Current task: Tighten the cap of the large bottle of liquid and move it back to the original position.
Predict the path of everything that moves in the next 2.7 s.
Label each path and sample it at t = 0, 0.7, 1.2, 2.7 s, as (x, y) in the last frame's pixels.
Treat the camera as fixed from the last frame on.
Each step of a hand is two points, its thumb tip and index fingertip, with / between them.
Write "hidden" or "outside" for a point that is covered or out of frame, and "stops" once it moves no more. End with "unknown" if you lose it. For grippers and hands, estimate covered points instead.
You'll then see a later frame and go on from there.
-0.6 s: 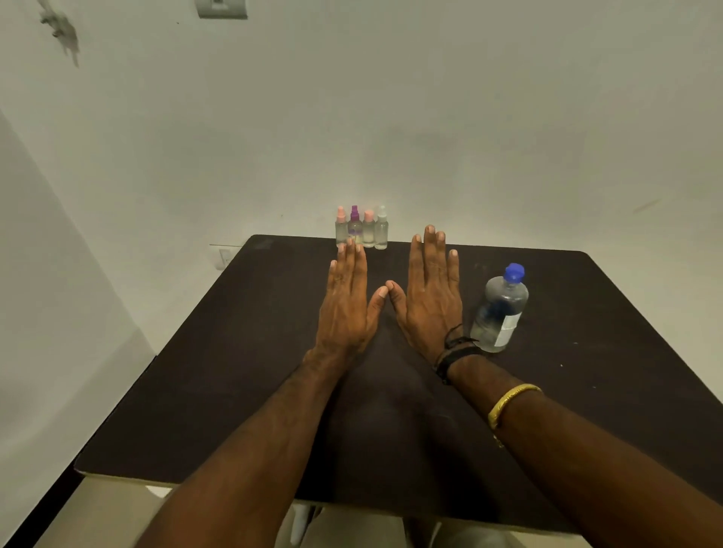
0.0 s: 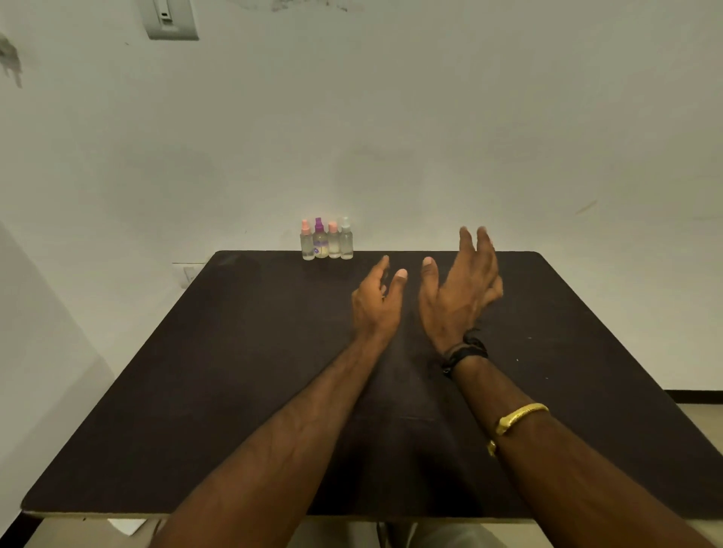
large clear bottle with blue cap: (458, 310) (463, 310) (476, 270) (470, 228)
left hand: (401, 271)/(383, 256) (438, 309)/(434, 298) (457, 275)/(449, 262) (459, 256)/(455, 228)
right hand: (430, 259)/(464, 230) (455, 308)/(483, 298) (473, 279)/(494, 263) (470, 252)/(480, 235)

